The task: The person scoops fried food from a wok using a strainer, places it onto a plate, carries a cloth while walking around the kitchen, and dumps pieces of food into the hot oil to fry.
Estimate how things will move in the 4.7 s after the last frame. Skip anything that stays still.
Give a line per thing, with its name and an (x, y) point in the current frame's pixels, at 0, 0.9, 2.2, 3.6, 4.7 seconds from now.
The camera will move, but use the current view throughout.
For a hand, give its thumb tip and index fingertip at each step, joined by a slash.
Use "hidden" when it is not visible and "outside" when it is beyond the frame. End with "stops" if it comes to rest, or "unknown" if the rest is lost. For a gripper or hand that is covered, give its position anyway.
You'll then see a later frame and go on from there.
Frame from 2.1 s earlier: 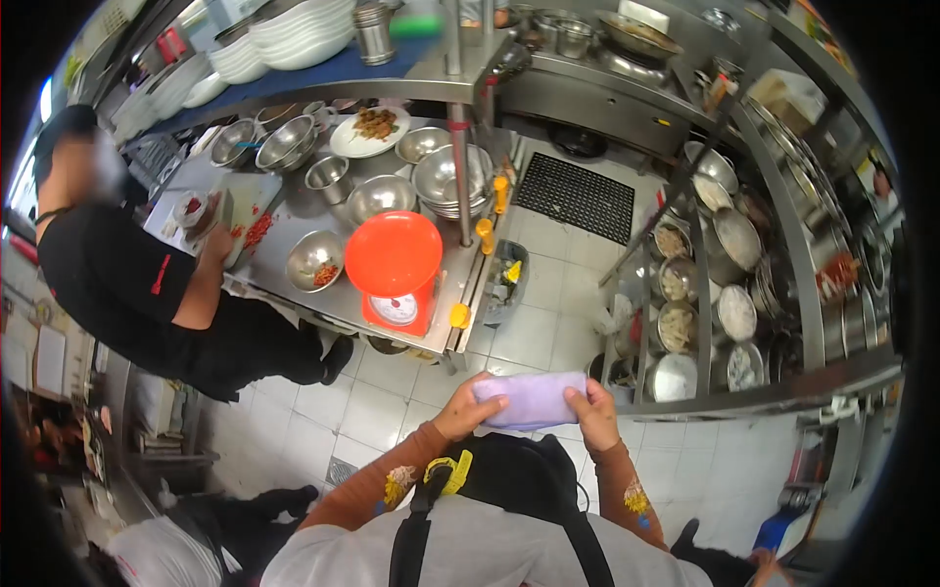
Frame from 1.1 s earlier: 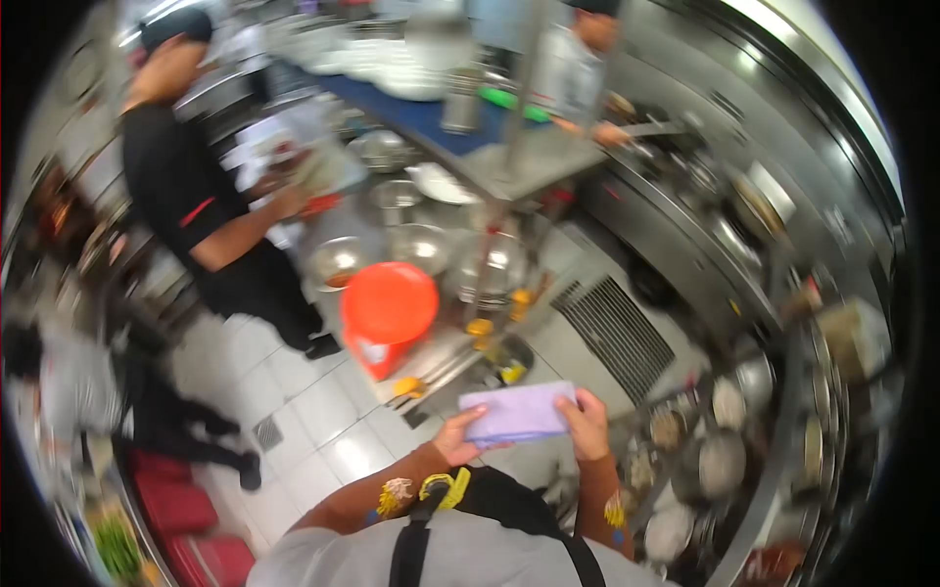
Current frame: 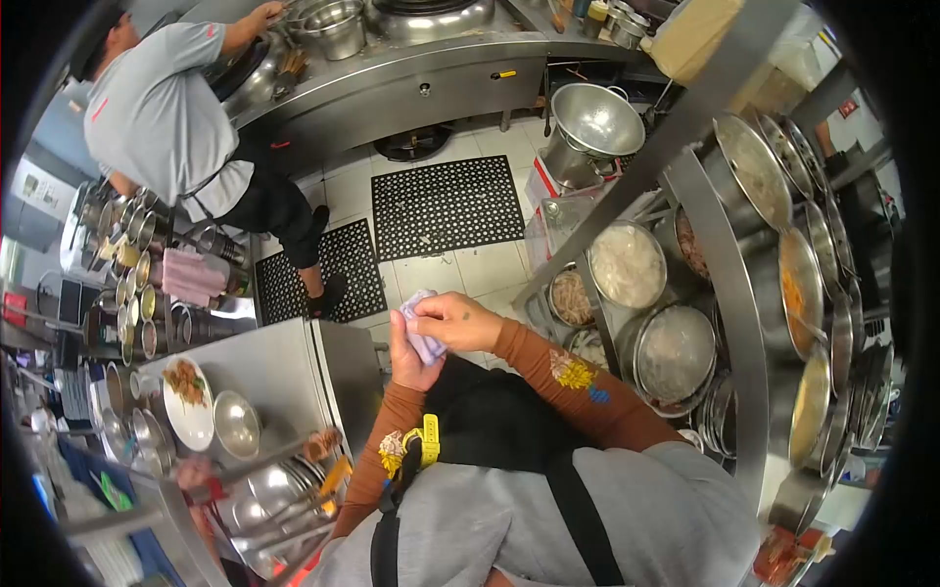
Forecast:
folded lavender cloth: (421, 326) (482, 69) (562, 133) (508, 101) (539, 167)
steel colander and pot stack: (595, 123) (595, 123) (597, 196) stops
square oil tin with cut-open top: (555, 176) (555, 176) (555, 176) (555, 176) (566, 160)
left hand: (387, 310)/(428, 298) (481, 58)/(493, 77) (562, 135)/(560, 136) (505, 105)/(509, 103) (546, 177)/(554, 182)
right hand: (414, 321)/(413, 321) (576, 192)/(568, 194) (529, 266)/(524, 268) (658, 160)/(663, 165) (657, 161)/(661, 161)

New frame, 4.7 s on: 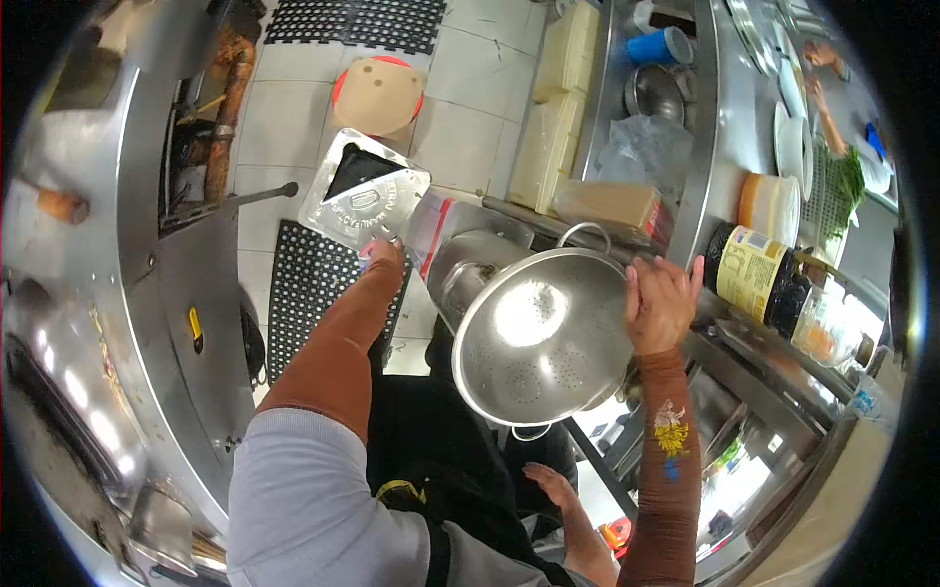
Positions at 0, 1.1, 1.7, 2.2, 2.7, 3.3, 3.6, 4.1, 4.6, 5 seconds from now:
folded lavender cloth: (366, 261) outside outside outside outside outside outside outside outside outside
square oil tin with cut-open top: (364, 194) (329, 359) stops
left hand: (394, 269)/(398, 245) outside outside outside outside outside outside outside outside outside
right hand: (634, 271)/(640, 262) (258, 548)/(248, 536) outside outside outside outside outside outside outside outside

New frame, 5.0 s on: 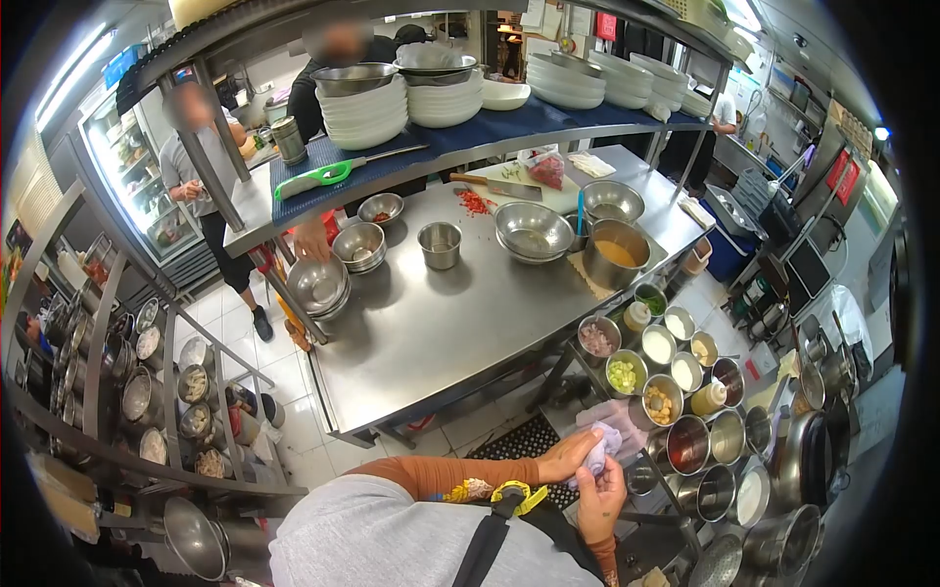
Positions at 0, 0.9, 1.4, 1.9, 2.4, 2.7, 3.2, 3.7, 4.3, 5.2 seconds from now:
folded lavender cloth: (599, 448) (595, 450) (594, 443) (608, 474) (595, 476) (590, 470) (622, 519) outside (604, 581) (310, 465)
left hand: (598, 434)/(610, 435) (592, 436)/(603, 435) (582, 436)/(592, 443) (596, 455)/(606, 472) (593, 461)/(601, 469) (584, 455)/(592, 468) (624, 499)/(630, 501) outside (628, 569)/outside (302, 446)/(326, 458)
right hand: (582, 472)/(597, 453) (577, 477)/(597, 453) (581, 472)/(597, 456) (592, 496)/(603, 483) (582, 492)/(595, 476) (582, 489)/(592, 476) (626, 541)/(636, 531) outside (598, 579)/(611, 579) (327, 462)/(328, 444)

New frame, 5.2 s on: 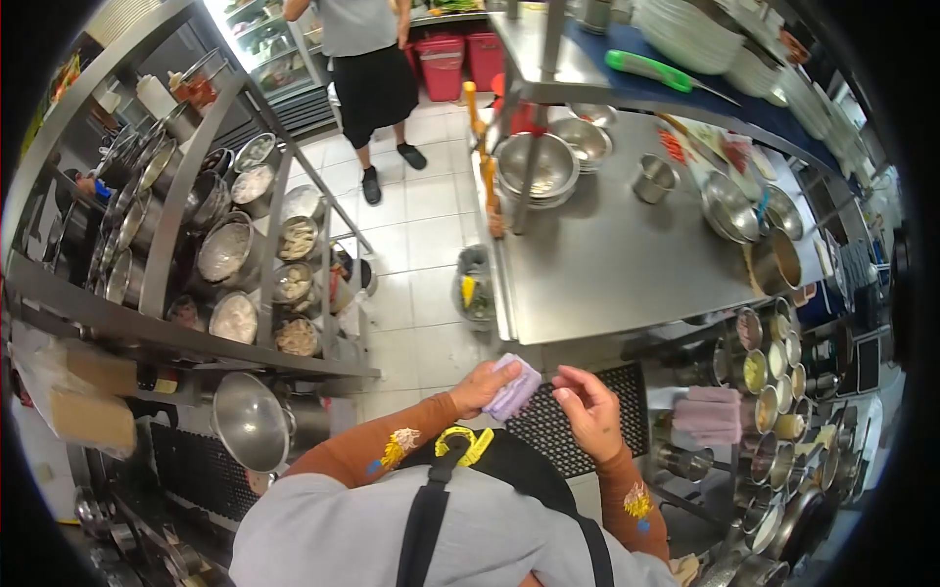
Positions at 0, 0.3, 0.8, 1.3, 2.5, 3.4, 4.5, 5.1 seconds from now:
folded lavender cloth: (513, 386) (398, 296) (346, 170) (397, 65) (519, 32) (594, 38) (688, 105) (707, 125)
left hand: (517, 363)/(530, 379) (399, 272)/(416, 287) (341, 155)/(354, 166) (401, 57)/(402, 67) (526, 30)/(520, 35) (599, 37)/(595, 43) (689, 103)/(685, 106) (714, 127)/(705, 126)
right hand: (564, 393)/(565, 370) (457, 329)/(462, 316) (394, 131)/(397, 131) (448, 65)/(456, 66) (546, 51)/(555, 51) (603, 37)/(609, 39) (684, 30)/(688, 40) (758, 79)/(761, 86)

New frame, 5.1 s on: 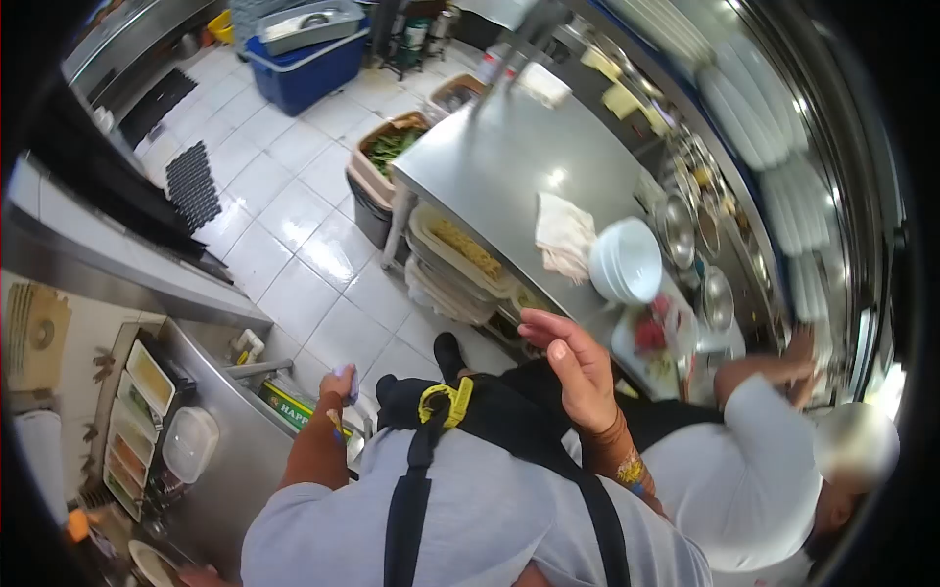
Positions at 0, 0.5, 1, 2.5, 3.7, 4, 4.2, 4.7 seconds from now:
folded lavender cloth: (348, 382) (251, 209) hidden (426, 31) (580, 103) (592, 132) (588, 135) (636, 112)
left hand: (352, 364)/(340, 381) (246, 175)/(245, 198) (236, 253)/(232, 282) (450, 17)/(437, 19) (601, 92)/(592, 94) (605, 113)/(603, 121) (604, 115)/(601, 124) (646, 97)/(646, 101)
right hand: (554, 346)/(538, 317) (540, 78)/(545, 77) (532, 19)/(530, 24) (551, 74)/(551, 82) (473, 41)/(462, 43) (550, 53)/(549, 56) (590, 76)/(590, 81) (652, 114)/(654, 117)

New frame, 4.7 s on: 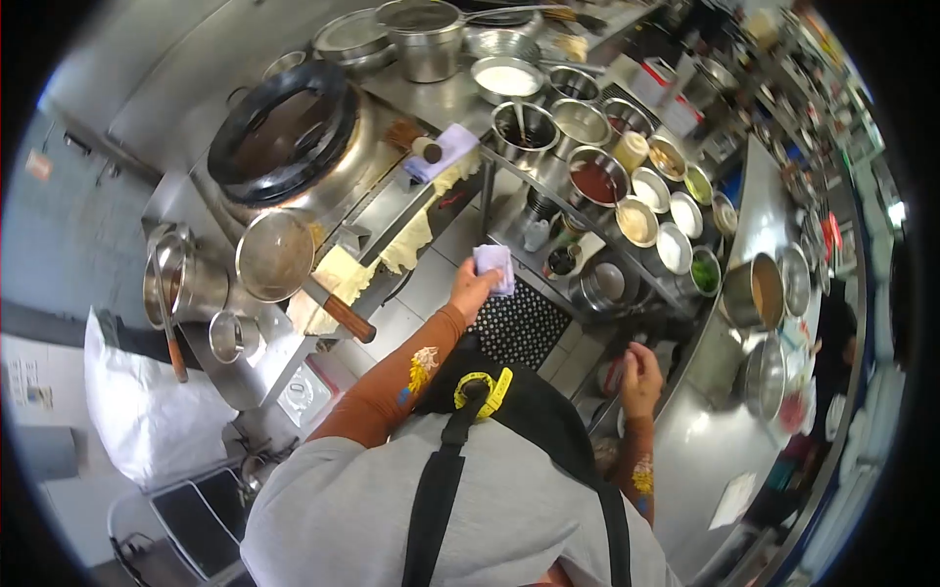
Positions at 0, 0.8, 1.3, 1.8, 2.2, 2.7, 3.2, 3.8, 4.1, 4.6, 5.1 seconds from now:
folded lavender cloth: (493, 267) (368, 226) (376, 207) (398, 187) (383, 206) stops
small steel bowl: hidden hidden (837, 410) (837, 410) (773, 441) (714, 326) (344, 115) (272, 129) (294, 84) (471, 104) (805, 406)
pale food pieces: hidden hidden (835, 411) (835, 411) (766, 444) (670, 325) (334, 114) (272, 139) (292, 130) stops
left hand: (501, 273)/(497, 262) (371, 236)/(371, 216) (407, 205)/(387, 185) (441, 198)/(422, 167) (580, 286)/(588, 259) (610, 340)/(608, 310) (341, 205)/(330, 184) (368, 285)/(359, 279) (389, 265)/(384, 260) (420, 290)/(424, 284) (561, 364)/(562, 362)
right hand: (629, 357)/(632, 348) (589, 319)/(590, 312) (620, 305)/(619, 304) (736, 432)/(730, 429) (722, 469)/(723, 468) (683, 361)/(678, 360) (391, 91)/(403, 105) (281, 106)/(292, 102) (310, 69)/(320, 69) (540, 158)/(539, 169) (680, 398)/(674, 403)

